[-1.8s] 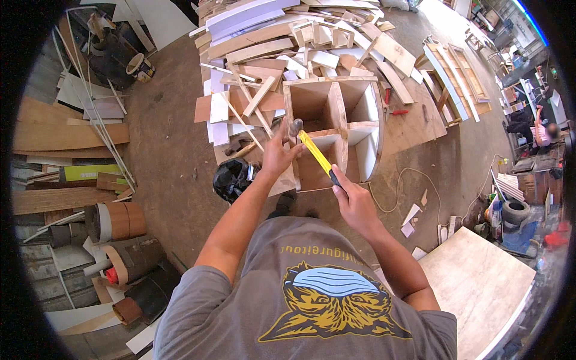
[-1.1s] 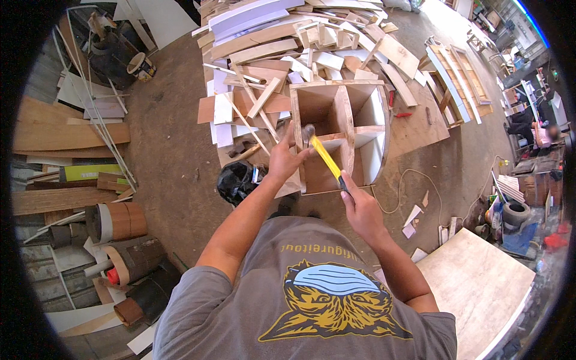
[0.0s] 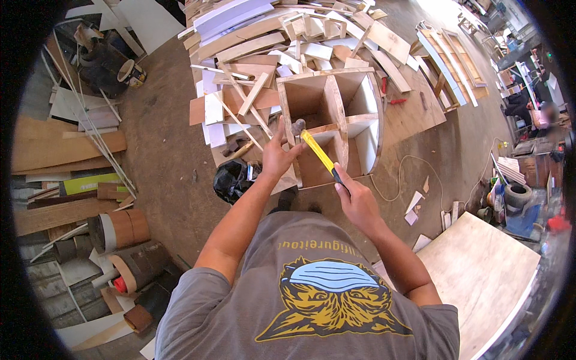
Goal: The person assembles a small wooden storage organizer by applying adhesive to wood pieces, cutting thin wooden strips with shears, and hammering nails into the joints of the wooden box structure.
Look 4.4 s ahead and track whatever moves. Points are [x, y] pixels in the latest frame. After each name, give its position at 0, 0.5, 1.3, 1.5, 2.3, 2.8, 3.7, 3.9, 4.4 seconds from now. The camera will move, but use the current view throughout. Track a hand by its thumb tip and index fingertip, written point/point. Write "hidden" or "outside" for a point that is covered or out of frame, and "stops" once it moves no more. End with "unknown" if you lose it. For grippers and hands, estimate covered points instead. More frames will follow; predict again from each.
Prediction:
hammer with yellow and black handle: [320, 155] [321, 156] [323, 152] [324, 148] [319, 156] [319, 154] [339, 184] [331, 192] [385, 131]
left hand: [303, 146]/[281, 117] [304, 149]/[279, 116] [303, 157]/[280, 124] [302, 159]/[281, 128] unknown
right hand: [339, 187]/[339, 163] [337, 189]/[338, 166] [338, 188]/[340, 164] [340, 188]/[343, 163] [338, 189]/[338, 166] [338, 190]/[337, 167] [357, 211]/[360, 205] [347, 217]/[351, 209] [411, 173]/[412, 155]

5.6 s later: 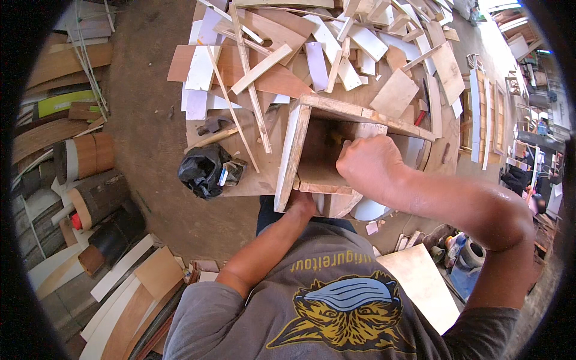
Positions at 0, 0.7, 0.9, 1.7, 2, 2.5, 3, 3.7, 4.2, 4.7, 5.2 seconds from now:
hammer with yellow and black handle: [340, 140] hidden hidden [327, 154] [327, 154] [327, 154] hidden hidden hidden [343, 152] [474, 193]
right hand: [360, 171]/[360, 167] [345, 171]/[346, 170] [345, 172]/[348, 171] [340, 174]/[341, 172] [344, 164]/[343, 157] [343, 168]/[344, 164] [351, 164]/[353, 163] [351, 166]/[353, 163] [353, 165]/[354, 161] [384, 175]/[382, 165] [473, 274]/[489, 251]

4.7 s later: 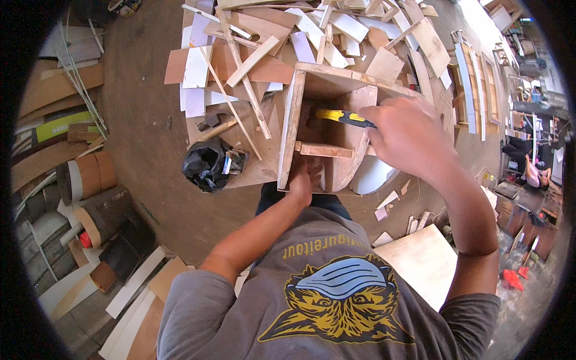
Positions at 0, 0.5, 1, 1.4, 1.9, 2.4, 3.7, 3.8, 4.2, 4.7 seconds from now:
hammer with yellow and black handle: [337, 116] [470, 138] [388, 199] [363, 190] [360, 190] [355, 183] [349, 187] [352, 192] [333, 183] [346, 180]
left hand: [302, 159]/[310, 156] [329, 170]/[325, 156] [302, 151]/[306, 132] [312, 145]/[316, 133] [314, 145]/[317, 131] [310, 147]/[311, 134] [308, 153]/[316, 133] [308, 144]/[326, 122] [298, 147]/[302, 127] [299, 148]/[292, 134]
right hand: [379, 131]/[376, 124] [488, 224]/[499, 197] [373, 240]/[385, 229] [347, 236]/[368, 218] [345, 233]/[365, 216] [348, 229]/[365, 210] [343, 230]/[362, 210] [343, 234]/[361, 215] [332, 229]/[351, 207] [340, 227]/[357, 205]

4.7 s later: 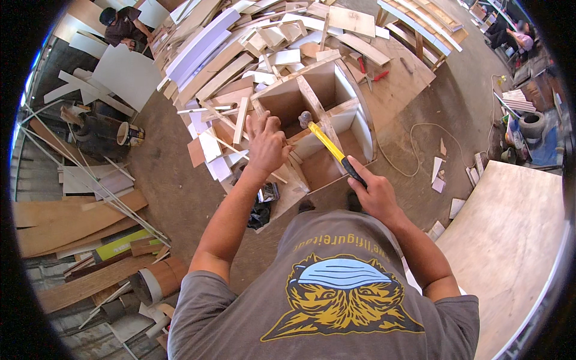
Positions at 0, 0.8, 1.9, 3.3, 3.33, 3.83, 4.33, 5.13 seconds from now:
hammer with yellow and black handle: [328, 143] [327, 145] [338, 148] [345, 149] [345, 149] [339, 167] [343, 179] [336, 110]
left hand: [293, 149]/[283, 143] [288, 153]/[281, 145] [292, 150]/[283, 143] [299, 172]/[269, 156] [299, 173]/[270, 159] [304, 182]/[284, 174] [304, 181]/[284, 165] [298, 147]/[291, 137]
right hand: [351, 181]/[352, 156] [352, 182]/[351, 156] [359, 181]/[360, 166] [371, 175]/[373, 168] [372, 175]/[373, 168] [367, 189]/[370, 181] [361, 210]/[363, 203] [376, 128]/[371, 111]

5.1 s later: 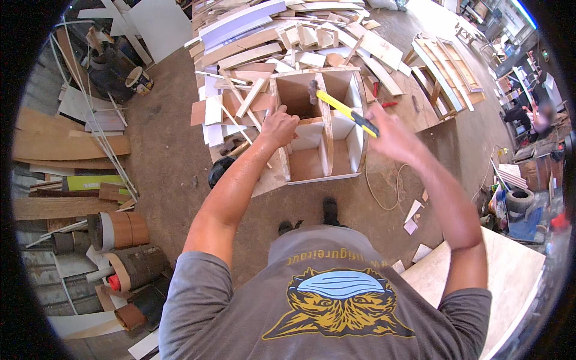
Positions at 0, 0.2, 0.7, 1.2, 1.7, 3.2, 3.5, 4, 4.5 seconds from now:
hammer with yellow and black handle: [341, 108] [320, 98] [316, 90] [319, 96] [313, 105] [321, 88] [338, 83] [363, 92] [335, 165]
right hand: [372, 134]/[371, 119] [353, 101]/[348, 94] [336, 77]/[336, 72] [334, 76]/[334, 70] [322, 98]/[321, 95] [348, 76]/[345, 74] [371, 84]/[366, 80] [404, 121]/[406, 102] [364, 163]/[364, 156]

